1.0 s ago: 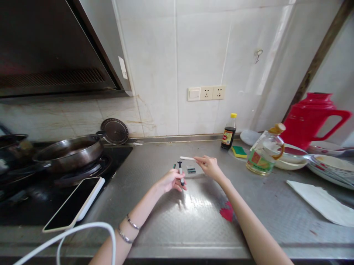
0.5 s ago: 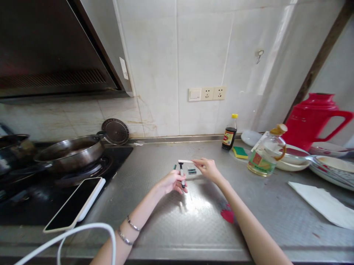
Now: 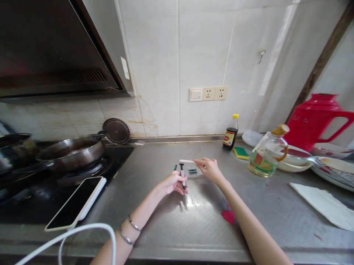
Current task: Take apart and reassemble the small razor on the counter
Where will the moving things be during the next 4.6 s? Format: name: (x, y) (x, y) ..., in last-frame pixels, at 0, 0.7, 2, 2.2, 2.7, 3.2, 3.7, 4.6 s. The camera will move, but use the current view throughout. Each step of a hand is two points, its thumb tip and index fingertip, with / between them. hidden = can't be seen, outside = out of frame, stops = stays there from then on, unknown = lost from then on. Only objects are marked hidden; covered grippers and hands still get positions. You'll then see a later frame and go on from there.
black and silver razor handle: (183, 175) (182, 175) (182, 171) (182, 170) (183, 171) (185, 172) (186, 172) (181, 168)
white toothbrush: (196, 162) (196, 162) (194, 158) (195, 166) (199, 172) stops
left hand: (188, 179)/(186, 178) (188, 178)/(185, 177) (187, 175)/(188, 169) (187, 175)/(188, 167) (189, 176)/(189, 165) (190, 178)/(191, 167) (191, 179)/(192, 168) (187, 174)/(187, 166)
right hand: (197, 164)/(192, 160) (197, 163)/(193, 161) (196, 164)/(191, 156) (198, 169)/(192, 162) (200, 174)/(195, 166) (202, 178)/(198, 168) (201, 174)/(197, 165) (202, 178)/(198, 168)

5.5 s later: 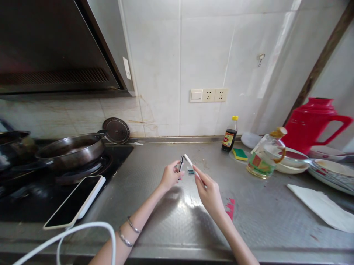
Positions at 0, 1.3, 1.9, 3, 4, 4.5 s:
black and silver razor handle: (180, 166) (180, 168) (183, 172) (183, 174) (183, 175) (181, 172)
white toothbrush: (196, 172) (196, 186) (200, 177) (196, 160) (197, 160) (199, 160)
left hand: (185, 172)/(183, 163) (184, 171)/(186, 170) (188, 177)/(187, 171) (188, 176)/(187, 175) (189, 178)/(187, 176) (188, 176)/(184, 172)
right hand: (198, 177)/(193, 167) (201, 194)/(196, 179) (203, 184)/(197, 173) (197, 162)/(192, 160) (197, 163)/(193, 160) (199, 162)/(197, 157)

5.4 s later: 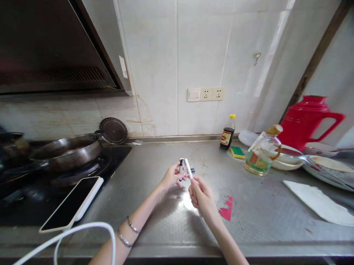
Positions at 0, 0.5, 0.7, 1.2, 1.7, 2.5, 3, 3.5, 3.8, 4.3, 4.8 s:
white toothbrush: (192, 183) (195, 181) (192, 184) (191, 186) (190, 185) (191, 189) (192, 187) (196, 185) (195, 185) (195, 188) (197, 162)
right hand: (191, 179)/(187, 179) (192, 177)/(188, 178) (191, 179)/(187, 180) (192, 179)/(187, 181) (190, 179)/(185, 180) (191, 189)/(189, 178) (192, 194)/(190, 179) (194, 191)/(192, 177) (194, 192)/(192, 177) (193, 194)/(190, 180) (196, 164)/(193, 162)

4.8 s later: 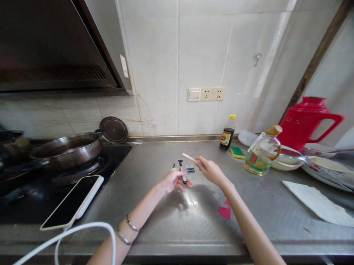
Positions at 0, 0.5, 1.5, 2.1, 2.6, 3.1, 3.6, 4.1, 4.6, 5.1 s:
left hand: (187, 172)/(188, 174) (186, 173)/(187, 175) (188, 175)/(186, 176) (188, 176)/(184, 172) (185, 172)/(182, 167) (186, 171)/(187, 163) (186, 171)/(187, 163) (186, 171)/(188, 169) (186, 172)/(189, 170) (189, 175)/(190, 171)
right hand: (196, 164)/(193, 162) (193, 161)/(189, 160) (193, 162)/(189, 160) (195, 160)/(191, 158) (196, 158)/(192, 155) (192, 160)/(188, 154) (193, 161)/(187, 156) (199, 166)/(191, 162) (200, 168)/(192, 165) (201, 164)/(194, 160)

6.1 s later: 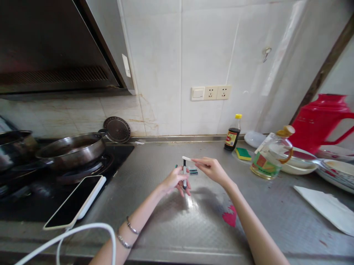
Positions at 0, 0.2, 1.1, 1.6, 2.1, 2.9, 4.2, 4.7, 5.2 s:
black and silver razor handle: (185, 173) (184, 173) (181, 168) (181, 168) (184, 170) (185, 172) (175, 161) (177, 163) (179, 165)
white toothbrush: (197, 162) (198, 161) (202, 158) (202, 166) (197, 181) (193, 183) (193, 185) (192, 185) (195, 183)
left hand: (190, 175)/(190, 172) (190, 175)/(189, 172) (186, 172)/(184, 168) (188, 172)/(185, 167) (190, 175)/(189, 169) (190, 176)/(190, 167) (181, 164)/(179, 159) (182, 166)/(180, 161) (184, 168)/(183, 163)
right hand: (196, 165)/(191, 161) (198, 164)/(193, 160) (203, 160)/(197, 155) (200, 159)/(198, 160) (195, 172)/(193, 174) (192, 175)/(190, 176) (192, 183)/(189, 184) (191, 183)/(187, 180) (194, 171)/(190, 164)

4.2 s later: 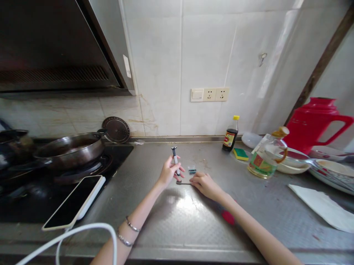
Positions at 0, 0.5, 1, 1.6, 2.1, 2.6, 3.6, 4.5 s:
black and silver razor handle: (176, 160) (178, 162) (180, 164) (183, 167) (182, 167) (183, 167) (180, 164) (180, 163)
green razor blade cartridge: (192, 170) (192, 170) (192, 170) (193, 169) (193, 169) (193, 169) (193, 163) (188, 167)
left hand: (182, 163)/(180, 159) (183, 165)/(181, 160) (185, 167)/(183, 162) (188, 170)/(187, 165) (188, 170)/(186, 165) (188, 170)/(186, 165) (186, 166)/(183, 160) (186, 167)/(183, 160)
right hand: (192, 182)/(189, 183) (191, 182)/(187, 180) (194, 171)/(190, 163) (193, 169)/(192, 171) (194, 169)/(193, 171) (194, 169)/(193, 171) (195, 164)/(194, 165) (191, 168)/(188, 166)

